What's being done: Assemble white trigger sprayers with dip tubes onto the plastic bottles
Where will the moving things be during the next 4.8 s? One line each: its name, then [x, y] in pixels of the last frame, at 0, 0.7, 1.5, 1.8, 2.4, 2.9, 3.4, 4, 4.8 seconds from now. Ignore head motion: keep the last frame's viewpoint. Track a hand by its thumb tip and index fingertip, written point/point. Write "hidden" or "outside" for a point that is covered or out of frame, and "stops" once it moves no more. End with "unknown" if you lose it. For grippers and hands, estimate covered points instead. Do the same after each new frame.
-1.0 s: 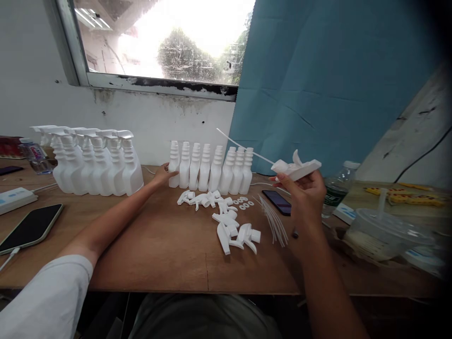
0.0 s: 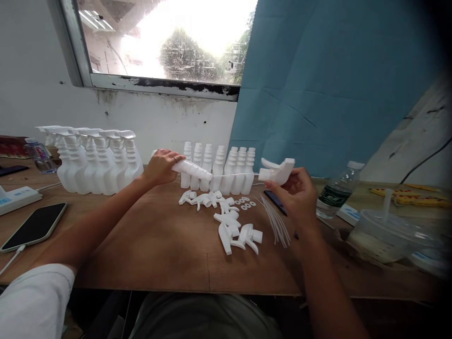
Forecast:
white plastic bottle: [185, 167] [210, 206] [196, 211] [197, 212] [198, 215] [209, 215] [200, 215] [155, 180] [141, 174]
white trigger sprayer: [278, 171] [232, 158] [204, 159] [203, 159] [202, 160] [204, 158] [201, 158] [152, 142] [138, 137]
left hand: [175, 172]/[186, 160] [201, 222]/[220, 202] [205, 157]/[207, 150] [204, 158]/[206, 151] [204, 157]/[205, 151] [190, 196]/[185, 163] [190, 216]/[192, 203] [157, 182]/[149, 178] [163, 185]/[157, 190]
right hand: [263, 182]/[280, 177] [231, 172]/[237, 158] [204, 172]/[215, 153] [202, 171]/[211, 155] [199, 172]/[201, 169] [194, 183]/[192, 170] [190, 181]/[189, 177] [250, 188]/[252, 175] [257, 214]/[242, 207]

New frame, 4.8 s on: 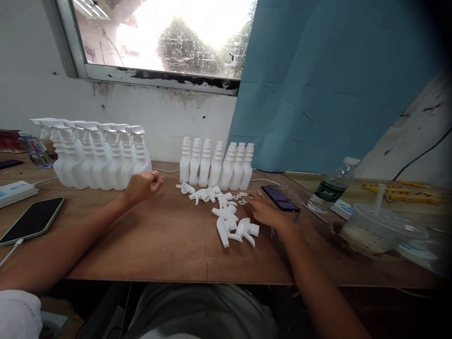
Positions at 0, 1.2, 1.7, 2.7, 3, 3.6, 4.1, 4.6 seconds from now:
white trigger sprayer: [186, 188] [199, 222] [198, 224] [200, 225] [200, 224] [204, 226] stops
translucent dip tube: hidden hidden hidden hidden [272, 212] [234, 180] [222, 183] [210, 202]
small white gasket ring: [242, 202] [215, 196] [201, 217] hidden hidden hidden hidden hidden
left hand: [162, 180]/[156, 185] [196, 221]/[202, 214] [196, 225]/[201, 218] [199, 232]/[203, 219] [198, 232]/[203, 214] [201, 235]/[208, 218] stops
right hand: [254, 209]/[240, 202] [221, 200]/[213, 200] [211, 223]/[204, 224] [270, 214]/[276, 219] [272, 215]/[278, 219] [217, 196]/[215, 200] [208, 204]/[209, 210] [206, 214]/[209, 220]

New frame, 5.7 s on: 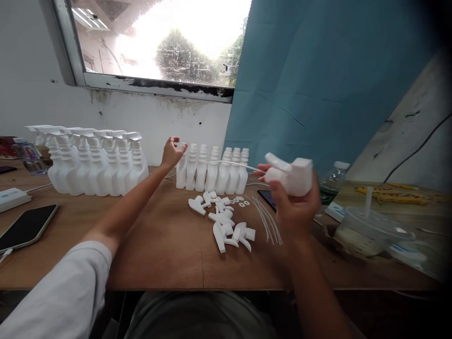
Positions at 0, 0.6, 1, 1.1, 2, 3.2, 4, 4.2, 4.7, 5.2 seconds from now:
white plastic bottle: [182, 168] [184, 156] [184, 155] [182, 156] [197, 199] [196, 201] stops
white trigger sprayer: [292, 175] [317, 175] [329, 173] [319, 173] [200, 153] stops
translucent dip tube: [230, 162] [238, 154] [241, 157] [239, 159] hidden hidden hidden hidden hidden hidden
left hand: [188, 146]/[182, 141] [189, 159]/[195, 145] [189, 159]/[195, 146] [191, 162]/[200, 149] [194, 165]/[196, 151] [198, 153]/[195, 151] [199, 154]/[195, 151] [199, 155]/[196, 151] [195, 169]/[196, 150] [204, 184]/[192, 154]
right hand: [269, 181]/[280, 166] [288, 177]/[290, 166] [298, 176]/[297, 167] [292, 177]/[292, 168] [197, 163]/[199, 163] [197, 163]/[199, 157] [197, 166]/[199, 164] [198, 164]/[198, 165] [197, 163]/[198, 161] [197, 163]/[198, 161]

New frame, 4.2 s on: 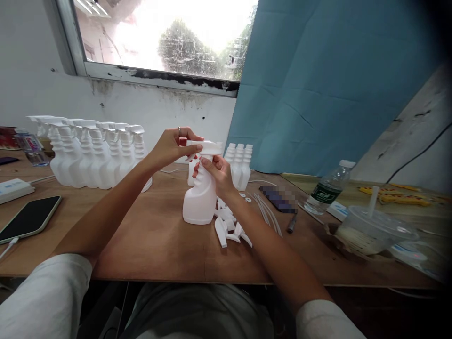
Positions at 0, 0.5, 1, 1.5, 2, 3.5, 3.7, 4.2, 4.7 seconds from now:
white plastic bottle: [200, 198] [201, 197] [199, 199] [182, 178] [153, 169] stops
white trigger sprayer: [207, 149] [207, 147] [204, 147] [183, 139] [154, 132] stops
white trigger sprayer: [199, 199] [199, 199] [199, 199] [199, 199] [199, 199] [200, 216] [202, 222] [204, 224] [204, 226]
left hand: [204, 149]/[201, 146] [200, 164]/[201, 144] [208, 179]/[196, 148] [184, 211]/[195, 209] [176, 187]/[176, 178] [201, 221]/[198, 207] [203, 231]/[202, 217] [202, 229]/[204, 215] [202, 234]/[205, 216]
right hand: [203, 159]/[202, 160] [202, 158]/[202, 155] [202, 158]/[203, 156] [180, 150]/[180, 147] [155, 145]/[156, 141] [244, 204]/[246, 208] [246, 204]/[248, 207] [245, 208]/[242, 210] [242, 207]/[246, 208]

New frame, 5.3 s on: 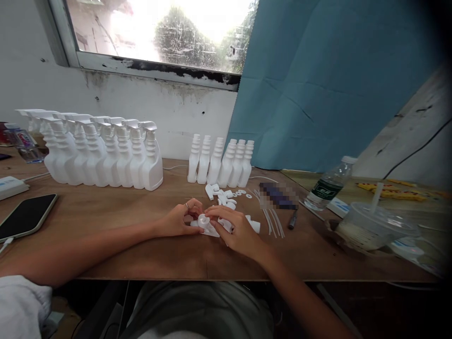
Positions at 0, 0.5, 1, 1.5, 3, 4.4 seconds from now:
white trigger sprayer: [206, 225] [205, 226] [206, 226] [207, 225] [206, 228] [216, 212]
translucent dip tube: hidden hidden [275, 210] hidden [208, 196] [182, 162]
left hand: [204, 232]/[201, 214] [202, 230]/[203, 226] [202, 230]/[200, 220] [203, 230]/[206, 215] [206, 231]/[204, 223] [213, 218]/[212, 207]
right hand: [213, 221]/[203, 218] [211, 222]/[201, 226] [269, 201]/[266, 203] unknown

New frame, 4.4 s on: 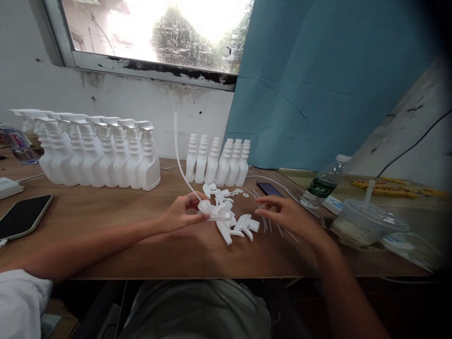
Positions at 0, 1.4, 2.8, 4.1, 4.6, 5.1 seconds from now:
white plastic bottle: [191, 161] [191, 153] [199, 190] [197, 193] [199, 193] [201, 196]
white trigger sprayer: [212, 211] [328, 156] [205, 142] stops
translucent dip tube: [179, 162] [258, 159] hidden hidden hidden hidden
left hand: [210, 217]/[209, 206] [182, 161]/[189, 148] [193, 183]/[204, 171] [199, 139]/[195, 141] [201, 139]/[196, 142] [204, 144]/[204, 145]
right hand: [257, 210]/[255, 203] [325, 165]/[345, 156] [204, 142]/[205, 139] [201, 154]/[201, 153] [204, 154]/[202, 154] [202, 154]/[206, 158]

